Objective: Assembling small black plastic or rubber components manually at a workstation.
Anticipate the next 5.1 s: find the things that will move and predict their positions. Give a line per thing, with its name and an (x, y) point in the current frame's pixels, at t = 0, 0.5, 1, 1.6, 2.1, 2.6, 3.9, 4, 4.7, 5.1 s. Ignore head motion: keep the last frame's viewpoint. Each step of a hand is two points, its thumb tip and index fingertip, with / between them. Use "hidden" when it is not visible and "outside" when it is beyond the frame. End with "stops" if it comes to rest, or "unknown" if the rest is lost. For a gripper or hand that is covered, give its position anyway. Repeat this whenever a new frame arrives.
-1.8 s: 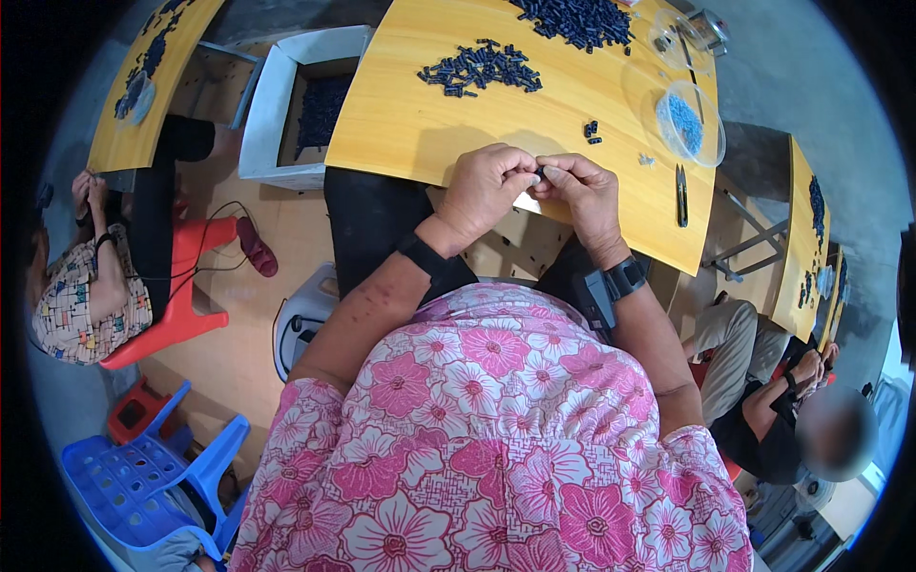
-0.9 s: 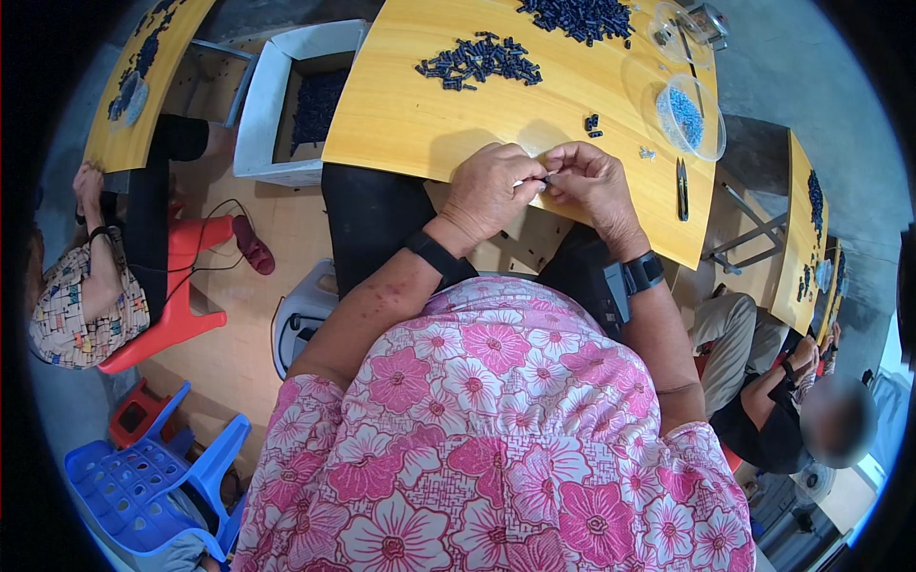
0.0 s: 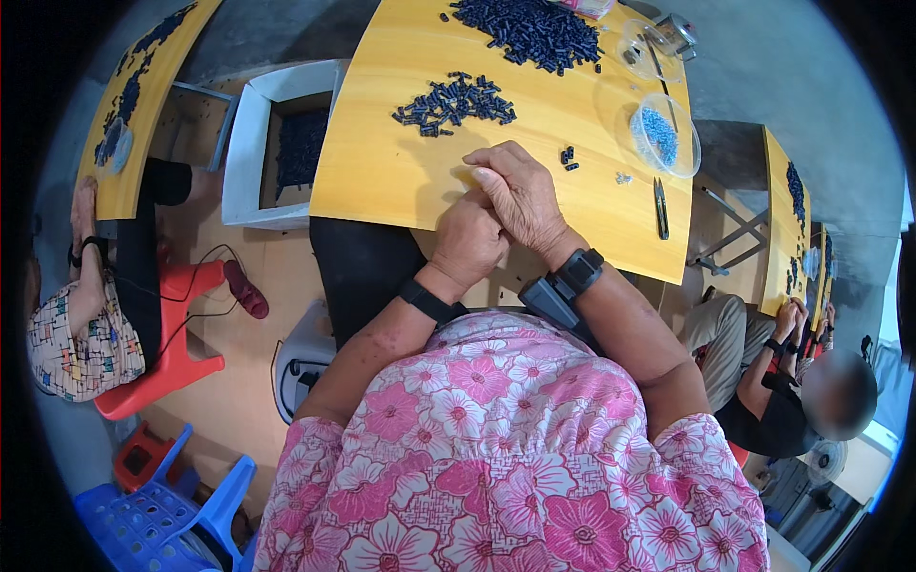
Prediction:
small black plastic assembly: hidden hidden hidden hidden (525, 203) (554, 216) hidden hidden hidden hidden
short black plastic cap: (571, 166) (571, 166) (571, 166) (571, 166) (571, 166) (571, 166) (571, 166) (571, 166) (571, 182) (556, 200)
left hand: (516, 224)/(510, 208) (512, 221)/(507, 207) (518, 222)/(515, 203) (515, 226)/(515, 204) (508, 206)/(513, 200) (533, 213)/(536, 206) (500, 220)/(508, 214) (502, 220)/(509, 213) (505, 219)/(512, 212) (515, 218)/(520, 208)
right hand: (481, 171)/(474, 160) (471, 178)/(471, 171) (468, 189)/(469, 173) (467, 191)/(470, 175) (540, 191)/(522, 181) (560, 223)/(554, 211) (598, 187)/(595, 178) (592, 184)/(588, 175) (575, 186)/(573, 177) (559, 206)/(555, 198)

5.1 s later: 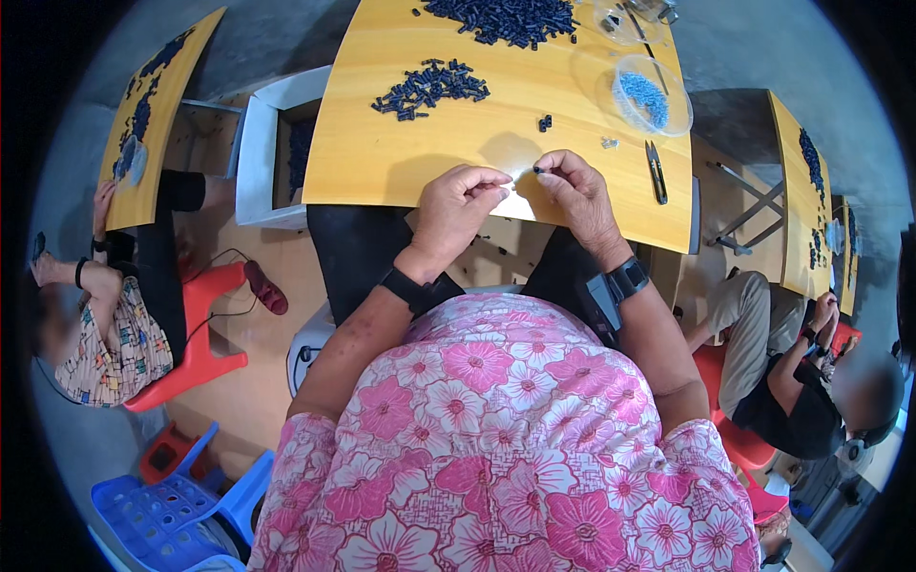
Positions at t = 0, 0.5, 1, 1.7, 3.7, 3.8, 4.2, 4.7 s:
short black plastic cap: (538, 170) (519, 186) (523, 193) (529, 184) (515, 181) stops
left hand: (500, 192)/(505, 182) (512, 190)/(517, 185) stops
right hand: (544, 177)/(540, 170) (525, 192)/(521, 184) (529, 199)/(520, 189) (539, 192)/(532, 179) (614, 162)/(612, 156) (614, 162)/(613, 157) (616, 166)/(615, 161) (620, 171)/(617, 166)

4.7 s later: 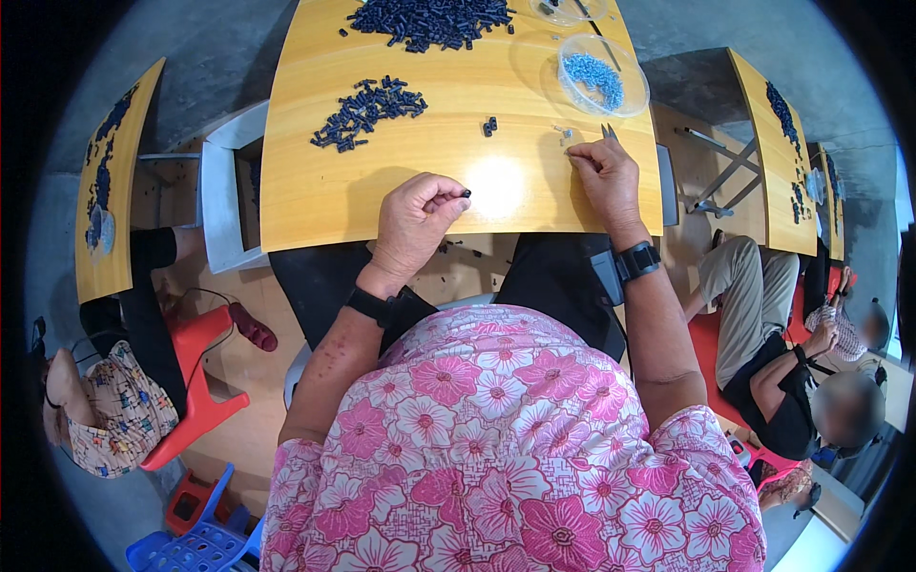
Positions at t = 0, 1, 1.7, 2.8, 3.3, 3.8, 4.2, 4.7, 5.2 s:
tiny metal spring: (564, 153) (484, 180) (475, 184) hidden hidden hidden hidden hidden hidden
left hand: (466, 203)/(459, 198) (468, 202)/(465, 197) (467, 200)/(466, 192) (469, 195)/(467, 192) (454, 196)/(450, 190) stops
right hand: (579, 160)/(575, 155) (502, 183)/(497, 169) (486, 194)/(483, 178) (488, 194)/(479, 182) (460, 135)/(447, 123) (432, 117)/(427, 115) (439, 131)/(432, 127) (442, 156)/(442, 142) (466, 150)/(457, 145)

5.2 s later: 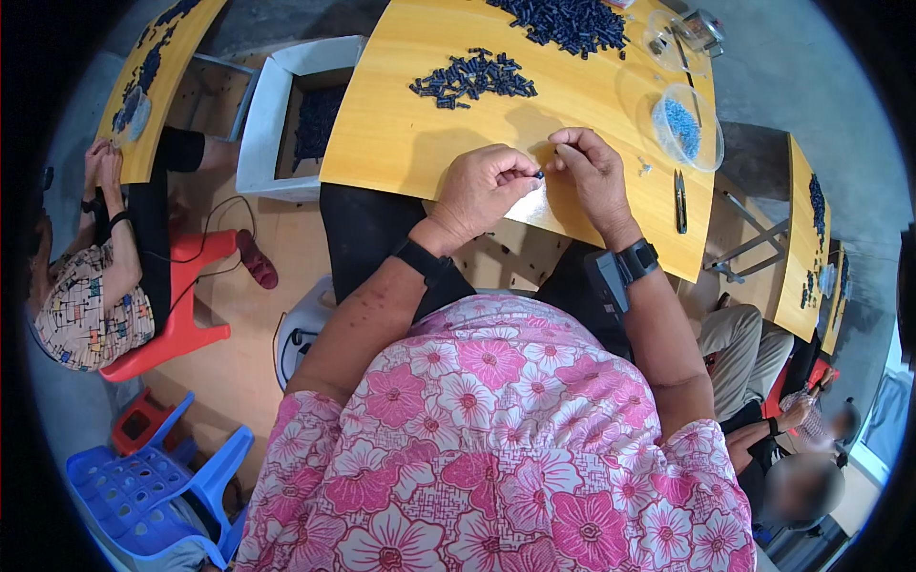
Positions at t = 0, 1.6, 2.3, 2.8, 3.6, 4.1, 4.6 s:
narrow black plastic tube: (554, 157) (547, 171) stops
right hand: (558, 150)/(550, 143) (557, 168)/(545, 161) (553, 174)/(545, 165) (545, 173)/(538, 169) (552, 171)/(543, 174) (549, 168)/(542, 173) (548, 165)/(538, 167)

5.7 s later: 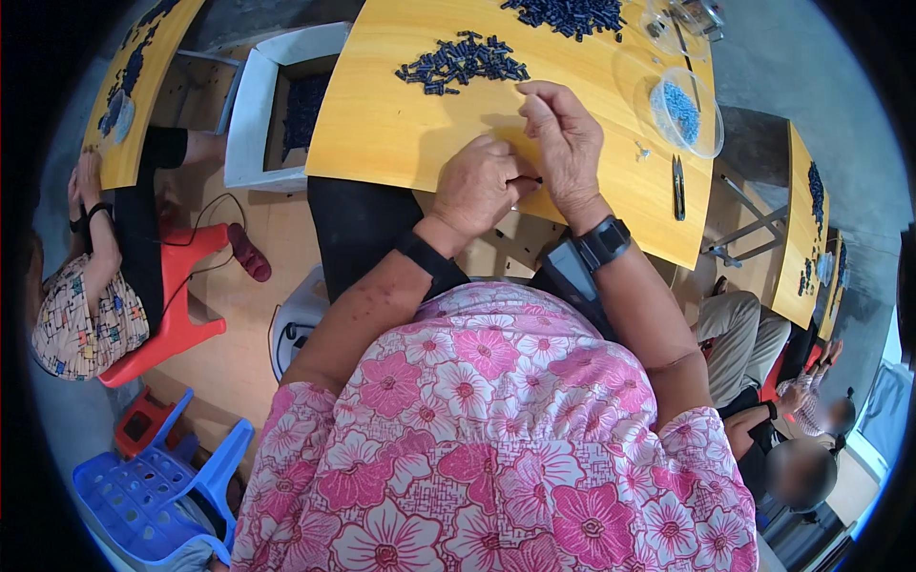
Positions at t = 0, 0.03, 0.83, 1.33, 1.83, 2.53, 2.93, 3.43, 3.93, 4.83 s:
left hand: (530, 183)/(530, 176) (531, 183)/(531, 175) (519, 177)/(519, 158) (525, 178)/(522, 145) (522, 188)/(522, 158) (526, 176)/(520, 169) (524, 168)/(520, 166) (524, 165)/(520, 164) (526, 162)/(520, 160) (515, 162)/(515, 162)
right hand: (531, 105)/(523, 96) (524, 104)/(517, 94) (482, 127)/(481, 115) (470, 136)/(478, 122) (467, 140)/(476, 125) (567, 132)/(546, 125) (534, 174)/(529, 153) (524, 175)/(530, 152) (528, 173)/(532, 153) (679, 264)/(692, 259)

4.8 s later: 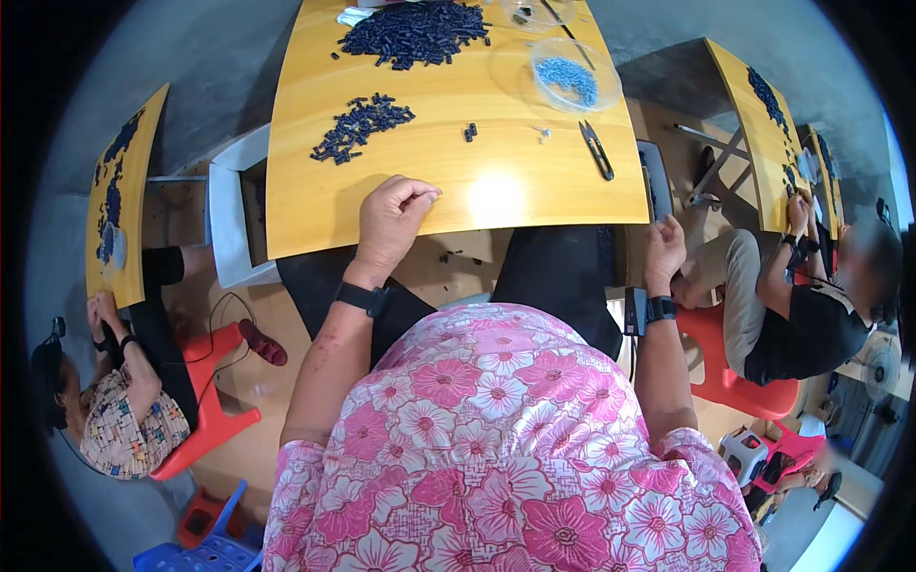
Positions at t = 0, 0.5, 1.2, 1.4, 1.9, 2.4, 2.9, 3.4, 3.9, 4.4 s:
short black plastic cap: (468, 134) (468, 134) (460, 152) (456, 157) (443, 178) (441, 188) (440, 190) stops
right hand: (649, 225)/(660, 214) (521, 168)/(518, 152) (474, 153)/(468, 144) (473, 162)/(467, 154) (457, 183)/(454, 172) (455, 195)/(453, 186) (456, 193)/(453, 187) (452, 192)/(450, 187) (543, 149)/(549, 142) (534, 150)/(534, 150)

